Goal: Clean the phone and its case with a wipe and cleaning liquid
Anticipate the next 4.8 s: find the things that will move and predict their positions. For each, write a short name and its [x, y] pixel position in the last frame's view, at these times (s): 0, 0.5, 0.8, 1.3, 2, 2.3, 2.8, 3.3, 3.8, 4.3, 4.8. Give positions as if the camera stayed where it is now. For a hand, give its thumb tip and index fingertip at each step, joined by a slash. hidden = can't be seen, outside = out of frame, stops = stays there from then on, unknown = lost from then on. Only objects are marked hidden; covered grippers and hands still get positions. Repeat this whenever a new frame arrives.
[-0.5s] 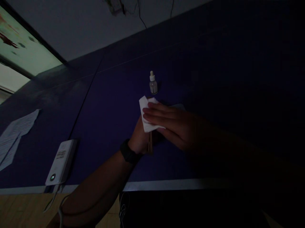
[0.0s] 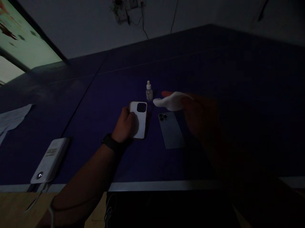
white wipe: [172, 101] [205, 77] [187, 99] [189, 100] [187, 101] [187, 103] [188, 104] [189, 104] [190, 102] [182, 104] [181, 105]
white phone case with gold rim: [138, 120] [134, 121] [131, 120] stops
blue smartphone: [171, 130] [171, 130] [171, 130] [171, 130] [171, 130] [174, 126] [173, 122] [156, 112] [164, 128] [162, 131] [163, 131]
left hand: [134, 112]/[135, 109] [135, 118]/[127, 110] [162, 145]/[155, 118] [175, 155]/[164, 111] [182, 117]/[160, 119] [190, 123]/[164, 108] [184, 119]/[167, 111] [147, 103]/[165, 103] [156, 119]/[174, 120] [149, 112]/[170, 121] [150, 112]/[172, 118]
right hand: [177, 100]/[165, 97] [218, 69]/[209, 69] [196, 90]/[193, 90] [194, 90]/[193, 92] [190, 91]/[189, 93] [189, 94]/[188, 94] [188, 94]/[186, 95] [189, 93]/[189, 95] [191, 91]/[190, 94] [182, 91]/[182, 94] [179, 96]/[180, 101]

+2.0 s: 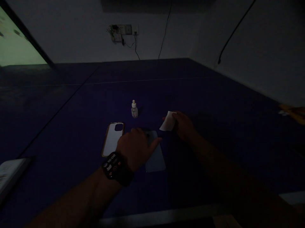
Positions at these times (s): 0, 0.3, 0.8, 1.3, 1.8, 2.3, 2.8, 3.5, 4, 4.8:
white wipe: [168, 122] [168, 123] [169, 124] [170, 124] [170, 123] [162, 126] [162, 126] [139, 131] [136, 166] [137, 133]
blue smartphone: [155, 153] [156, 145] [155, 142] [138, 132] [146, 148] [143, 151] [144, 152] [145, 154] [143, 147] [146, 157]
left hand: [162, 138]/[142, 138] [170, 144]/[148, 126] [165, 140]/[150, 129] [129, 123]/[147, 124] [137, 139]/[155, 140] [132, 130]/[151, 142] [133, 131]/[153, 139] [134, 131]/[151, 138] [134, 131]/[151, 140] [138, 133]/[147, 143]
right hand: [170, 113]/[170, 114] [170, 115]/[169, 115] [169, 116]/[168, 116] [169, 114]/[169, 116] [171, 114]/[170, 116] [162, 114]/[162, 116] [160, 118]/[161, 121] [141, 137]/[138, 136] [140, 169]/[141, 169] [138, 139]/[138, 140]

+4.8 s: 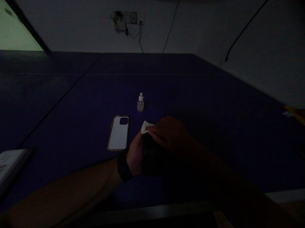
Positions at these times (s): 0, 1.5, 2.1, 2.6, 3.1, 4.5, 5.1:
white wipe: [147, 127] [154, 125] [153, 135] [156, 127] [146, 144] [156, 168] [149, 173]
blue smartphone: [154, 152] [152, 149] [152, 148] [153, 148] [151, 147] [150, 143] [149, 142]
left hand: [146, 128]/[157, 137] [142, 126]/[162, 137] [143, 126]/[160, 135] [143, 126]/[159, 135] [142, 126]/[159, 132] [137, 124]/[158, 130] [136, 124]/[158, 131]
right hand: [149, 133]/[146, 134] [157, 130]/[154, 131] [155, 141]/[155, 142] [157, 134]/[155, 135] [149, 150]/[147, 149] [158, 172]/[164, 176] [152, 176]/[155, 177]

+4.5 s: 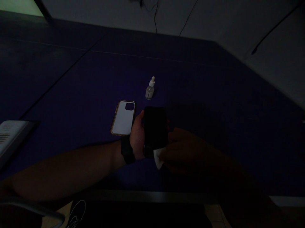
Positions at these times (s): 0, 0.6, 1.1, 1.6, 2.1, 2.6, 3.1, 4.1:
white wipe: [159, 157] [152, 160] [152, 137] [155, 137] [160, 128] [156, 133] [169, 151] [170, 132]
blue smartphone: [155, 132] [155, 131] [160, 141] [161, 145] [161, 146] [161, 145] [159, 143] [155, 138]
left hand: [144, 111]/[167, 120] [143, 111]/[166, 121] [155, 114]/[171, 126] [157, 118]/[172, 133] [161, 119]/[176, 136] [157, 119]/[172, 134] unknown
right hand: [162, 160]/[166, 165] [155, 164]/[157, 165] [158, 141]/[152, 139] [163, 136]/[156, 136] [167, 131]/[160, 131] [163, 142]/[155, 140] [170, 155]/[165, 159] [177, 135]/[170, 135]

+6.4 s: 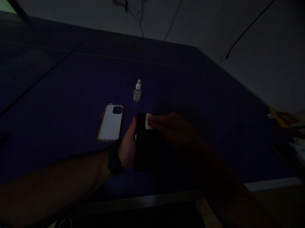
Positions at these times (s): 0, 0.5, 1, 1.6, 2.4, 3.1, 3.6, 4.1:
white wipe: [149, 122] [143, 129] [155, 121] [159, 115] [153, 114] [143, 132] [153, 135] [152, 159]
blue smartphone: hidden [147, 142] [148, 142] [151, 147] [152, 147] [150, 143] [148, 140] [146, 140]
right hand: [159, 131]/[146, 125] [156, 135]/[144, 131] [162, 126]/[150, 123] [171, 118]/[158, 118] [158, 125]/[148, 119] [152, 144]/[141, 141] [161, 147]/[147, 145] [163, 155]/[151, 159]

